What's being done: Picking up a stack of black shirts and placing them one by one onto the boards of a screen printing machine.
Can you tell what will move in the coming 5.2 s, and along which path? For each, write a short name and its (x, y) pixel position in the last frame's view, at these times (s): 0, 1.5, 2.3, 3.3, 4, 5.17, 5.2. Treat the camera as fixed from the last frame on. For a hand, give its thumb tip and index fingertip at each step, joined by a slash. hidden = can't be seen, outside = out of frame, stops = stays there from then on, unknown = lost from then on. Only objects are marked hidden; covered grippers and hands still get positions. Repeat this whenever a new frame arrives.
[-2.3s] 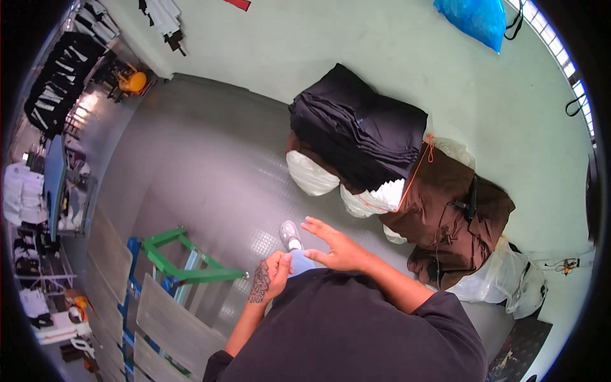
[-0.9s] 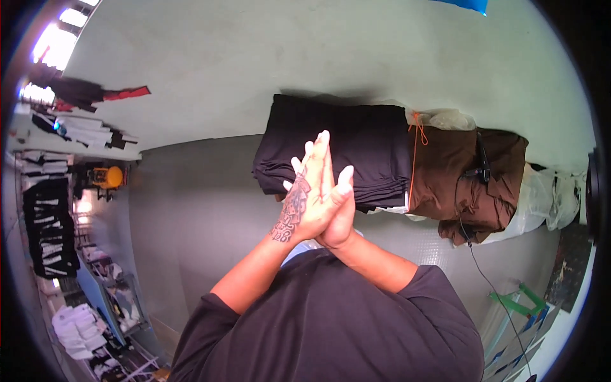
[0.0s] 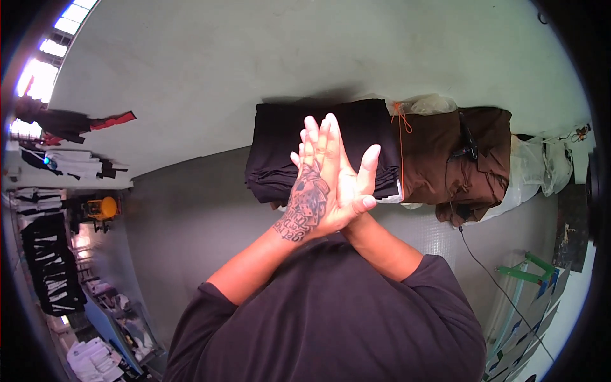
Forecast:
left hand: (374, 200)/(333, 127) (276, 204)/(271, 196) (246, 200)/(274, 192) (271, 209)/(285, 202) (248, 198)/(251, 210) (186, 225)/(193, 231) (187, 225)/(193, 231)
right hand: (387, 148)/(329, 115) (285, 219)/(256, 202) (338, 184)/(259, 204) (349, 194)/(275, 211) (291, 202)/(258, 205) (251, 184)/(216, 227) (251, 184)/(215, 226)

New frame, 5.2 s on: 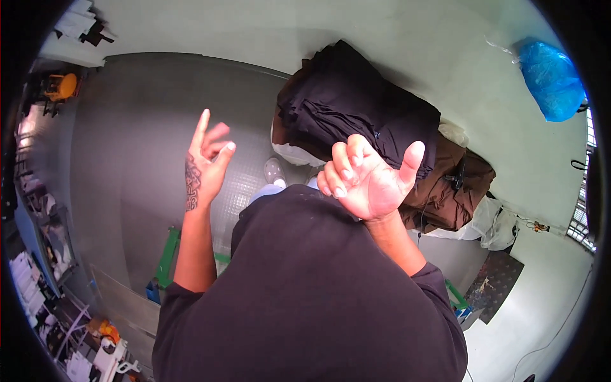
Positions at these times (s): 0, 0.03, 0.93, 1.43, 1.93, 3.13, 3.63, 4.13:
left hand: (224, 130)/(228, 141) (227, 129)/(229, 141) (321, 144)/(322, 141) (335, 151)/(322, 152) (341, 119)/(323, 146) (357, 162)/(359, 133) (363, 178)/(352, 163) (360, 179)/(364, 161)
right hand: (424, 145)/(365, 165) (424, 145)/(365, 164) (405, 136)/(353, 164) (407, 152)/(361, 163) (455, 159)/(415, 166) (462, 184)/(402, 130) (414, 251)/(381, 142) (452, 239)/(407, 131)

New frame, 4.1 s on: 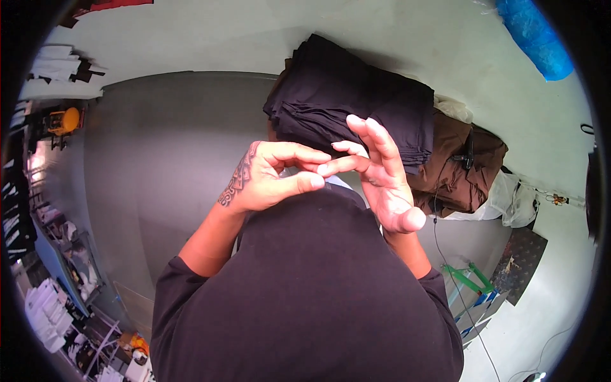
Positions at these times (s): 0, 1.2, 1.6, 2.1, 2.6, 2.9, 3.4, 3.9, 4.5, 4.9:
left hand: (320, 180)/(325, 160) (331, 177)/(321, 168) (323, 164)/(327, 169) (287, 141)/(278, 164) (315, 183)/(300, 180) (303, 175)/(306, 176) (284, 158)/(292, 162) (250, 140)/(245, 155) (290, 186)/(269, 177) (264, 182)/(266, 185)
right hand: (425, 240)/(360, 120) (431, 201)/(363, 118) (437, 196)/(365, 118) (425, 186)/(359, 117) (379, 205)/(323, 135) (382, 203)/(323, 134) (398, 180)/(338, 121) (424, 149)/(347, 110) (320, 202)/(277, 134) (279, 267)/(246, 177)

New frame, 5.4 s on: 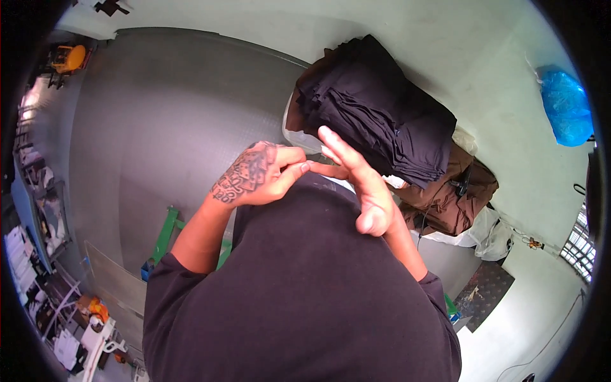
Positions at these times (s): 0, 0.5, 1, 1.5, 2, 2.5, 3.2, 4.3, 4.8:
bundle of folded black shirts: (384, 105) (384, 105) (384, 105) (384, 105) (384, 105) (385, 111) (392, 142) (369, 251) (359, 313)
left hand: (305, 165)/(292, 168) (284, 142)/(286, 143) (284, 116)/(270, 135) (270, 114)/(271, 90) (272, 135)/(268, 112) (327, 130)/(327, 106) (305, 42)/(292, 31) (384, 216)/(397, 200) (378, 305)/(384, 296)
right hand: (369, 230)/(331, 136) (417, 171)/(374, 138) (386, 169)/(382, 187) (437, 137)/(434, 143) (434, 106)/(440, 115) (435, 117)/(446, 119) (438, 199)/(457, 202) (366, 323)/(367, 327) (349, 351)/(341, 357)

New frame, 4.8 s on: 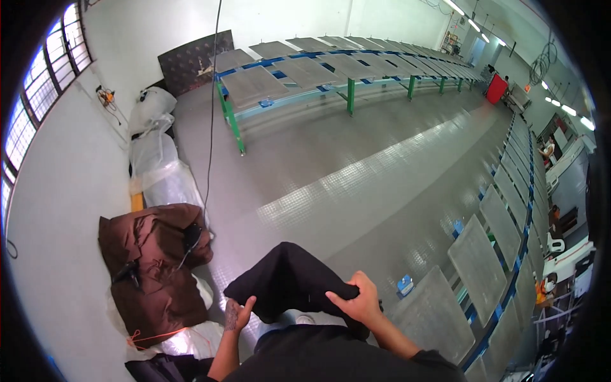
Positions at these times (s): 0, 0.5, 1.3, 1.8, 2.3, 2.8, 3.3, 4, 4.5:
bundle of folded black shirts: (291, 277) (305, 156) (282, 73) stops
bundle of folded black shirts: (167, 371) (167, 371) (167, 371) (167, 371) (167, 371) (167, 371) (167, 371) (167, 371) outside
left hand: (255, 296)/(245, 287) (259, 129)/(246, 126) (257, 212)/(254, 217) (273, 240)/(261, 237) (294, 316)/(280, 314) outside outside outside outside
right hand: (328, 295)/(348, 289) (351, 116)/(375, 115) (333, 176)/(336, 167) (291, 185)/(284, 176) (301, 256)/(290, 251) (264, 321)/(253, 314) (182, 360)/(178, 353) (140, 370)/(141, 357) outside

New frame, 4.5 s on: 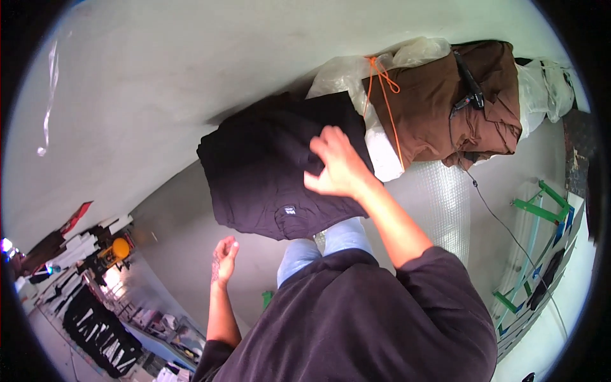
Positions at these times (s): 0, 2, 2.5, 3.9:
bundle of folded black shirts: (282, 172) (291, 183) (319, 214) (458, 314)
left hand: (237, 244)/(231, 237) (241, 216)/(227, 192) (262, 261)/(243, 230) (473, 325)/(484, 307)
right hand: (311, 175)/(317, 150) (359, 197)/(380, 167) (356, 277)/(378, 257) (444, 349)/(445, 349)

